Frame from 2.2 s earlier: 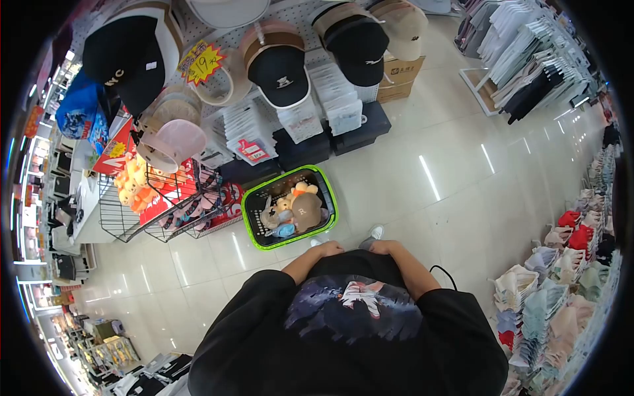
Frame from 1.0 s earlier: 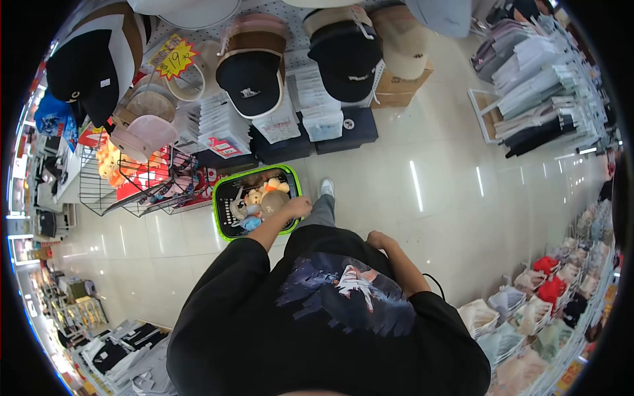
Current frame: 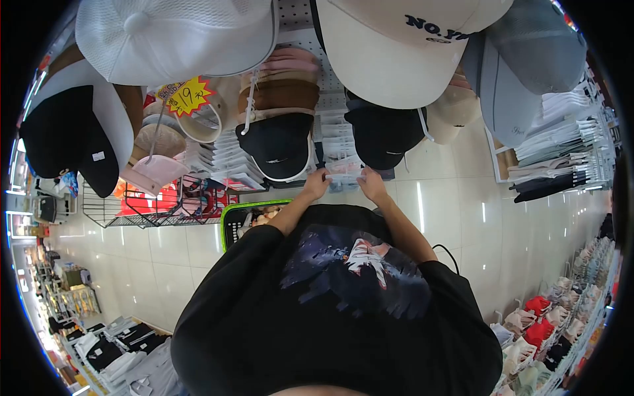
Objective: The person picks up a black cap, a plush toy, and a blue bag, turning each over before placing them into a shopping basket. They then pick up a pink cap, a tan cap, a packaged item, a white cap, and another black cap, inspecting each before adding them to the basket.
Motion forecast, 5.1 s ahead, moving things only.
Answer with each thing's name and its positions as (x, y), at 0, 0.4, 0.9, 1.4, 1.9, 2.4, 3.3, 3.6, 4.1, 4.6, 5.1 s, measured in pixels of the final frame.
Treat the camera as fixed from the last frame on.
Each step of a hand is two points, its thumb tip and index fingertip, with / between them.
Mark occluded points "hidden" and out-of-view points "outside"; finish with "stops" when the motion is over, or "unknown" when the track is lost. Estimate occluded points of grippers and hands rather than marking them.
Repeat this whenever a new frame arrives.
light blue fabric item in plastic pouch: (343, 173) (346, 172) (340, 190) (356, 211) (371, 295) (356, 351) (194, 373) (188, 381) (206, 372) (198, 372) (199, 377)
left hand: (331, 180)/(327, 175) (333, 185)/(326, 173) (331, 200)/(328, 192) (348, 235)/(348, 220) (366, 344)/(368, 325) (341, 392)/(346, 375) outside outside outside/(185, 395) outside/(181, 389) outside
right hand: (359, 179)/(364, 172) (360, 183)/(363, 165) (359, 191)/(360, 190) (383, 207)/(385, 206) (432, 299)/(428, 282) (379, 377)/(378, 362) outside outside outside outside outside

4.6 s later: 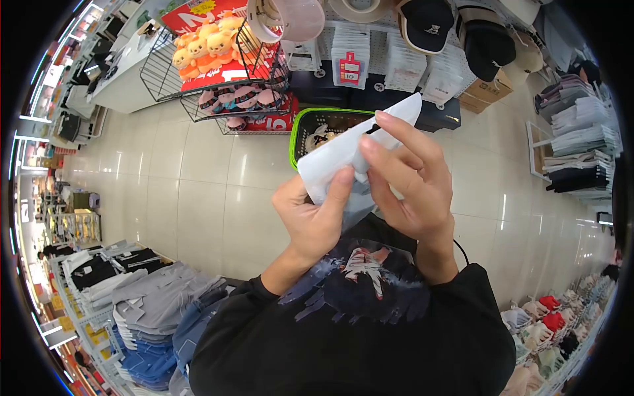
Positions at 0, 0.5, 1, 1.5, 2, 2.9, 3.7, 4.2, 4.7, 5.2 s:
light blue fabric item in plastic pouch: (355, 158) (365, 151) (369, 157) (367, 164) (370, 172) (393, 175) (345, 156) (338, 152) (368, 167) (363, 138)
left hand: (346, 172)/(343, 155) (339, 225)/(350, 177) (361, 233)/(343, 189) (356, 248)/(344, 209) (345, 275)/(342, 224) (356, 251)/(369, 218) (297, 204)/(299, 179) (284, 194)/(279, 163) (327, 125)/(338, 113) (363, 109)/(375, 104)
right hand: (380, 169)/(371, 145) (348, 211)/(370, 202) (367, 224)/(378, 212) (350, 232)/(373, 223) (357, 239)/(368, 234) (382, 236)/(394, 245) (313, 194)/(319, 177) (296, 165)/(290, 159) (399, 121)/(428, 82) (414, 141)/(406, 131)

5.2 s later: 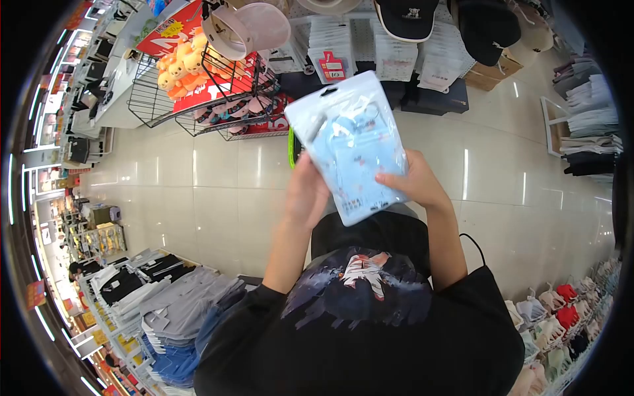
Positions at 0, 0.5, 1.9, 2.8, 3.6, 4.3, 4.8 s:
light blue fabric item in plastic pouch: (350, 148) (358, 195) (346, 139) stops
left hand: (309, 155)/(328, 141) (345, 193)/(345, 191) (333, 196)/(333, 195) (402, 201)/(402, 201) (424, 174)/(419, 174) (452, 91)/(449, 98) unknown
right hand: (378, 181)/(372, 163) (366, 191)/(364, 189) (349, 202)/(353, 205) (423, 223)/(421, 222) (442, 216)/(442, 219) (456, 133)/(452, 133) unknown

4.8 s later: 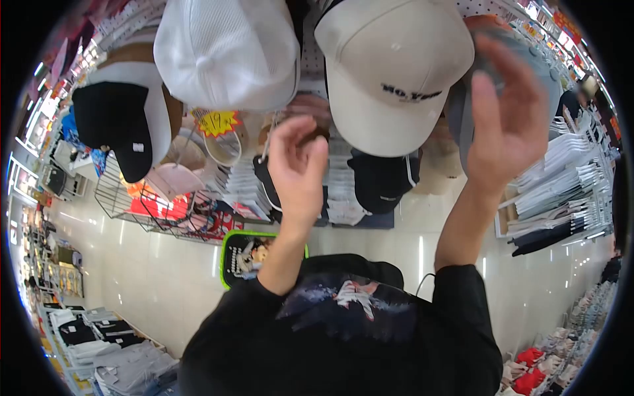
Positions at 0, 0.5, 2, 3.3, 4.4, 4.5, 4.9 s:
off-white cap with NO.YUYA lettering: (393, 69) (391, 65) (334, 268) (227, 322) (232, 308) (229, 303) (239, 289)
left hand: (319, 137)/(305, 118) (350, 140)/(349, 130) (301, 323)/(310, 302) (189, 367)/(185, 364) (213, 315)/(216, 311) (216, 312)/(219, 310) (223, 301)/(227, 296)
right hand: (471, 80)/(486, 54) outside (334, 301)/(341, 287) (206, 328)/(208, 319) (228, 314)/(234, 304) (226, 315)/(226, 306) (237, 301)/(238, 298)

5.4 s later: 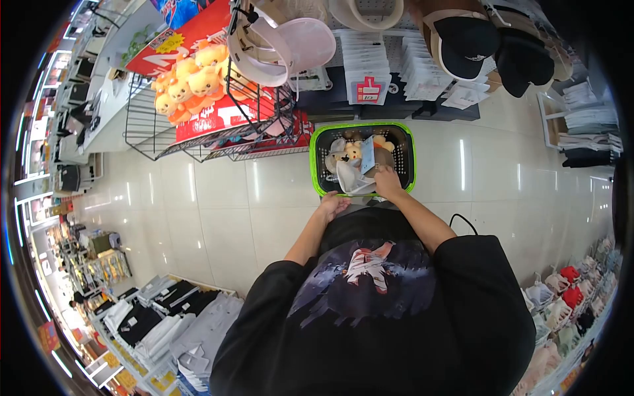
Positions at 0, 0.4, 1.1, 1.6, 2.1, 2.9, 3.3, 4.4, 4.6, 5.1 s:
off-white cap with NO.YUYA lettering: (355, 178) (379, 168) (367, 155) (357, 175) (370, 168) (374, 162) stops
left hand: (344, 198)/(341, 190) (334, 181)/(338, 177) (352, 150)/(365, 148) (352, 185)/(358, 185) (371, 182)/(358, 173) (371, 212)/(370, 210) (365, 244)/(366, 241) (420, 269)/(418, 268) (442, 249)/(438, 246) (466, 229)/(460, 227)
right hand: (379, 185)/(378, 179) (385, 181)/(383, 177) (404, 147)/(396, 143) (389, 158)/(385, 163) (390, 175)/(400, 162) (396, 217)/(400, 213) (396, 232)/(390, 231) (456, 276)/(454, 272) (472, 272)/(471, 271) (474, 265)/(472, 263)

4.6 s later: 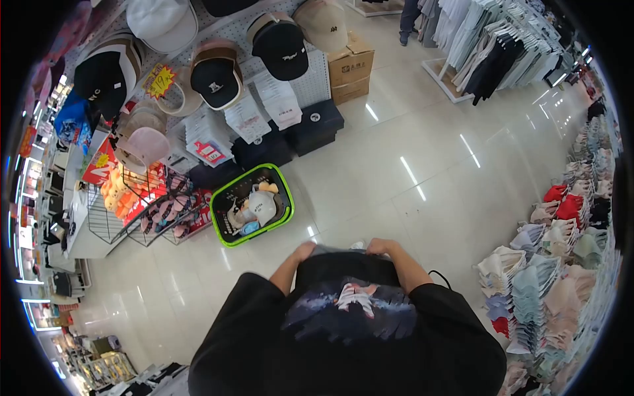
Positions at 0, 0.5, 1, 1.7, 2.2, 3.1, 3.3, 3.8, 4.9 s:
black cap with Paris lettering: (282, 51) (282, 51) (282, 51) (274, 47) (282, 51) (288, 88) (284, 82) (332, 120) (250, 221)
left hand: (316, 246)/(316, 247) (326, 217)/(325, 219) (317, 170)/(317, 172) (257, 42)/(250, 37) (268, 47)/(261, 41) (260, 68)/(274, 60) (256, 73)/(268, 60) (261, 136)/(273, 137) (270, 266)/(265, 262)
right hand: (366, 255)/(369, 256) (374, 249)/(375, 249) (360, 188)/(365, 190) (271, 25)/(274, 18) (274, 26)/(278, 25) (315, 40)/(312, 30) (305, 60)/(301, 44) (354, 94)/(357, 94) (241, 184)/(249, 179)

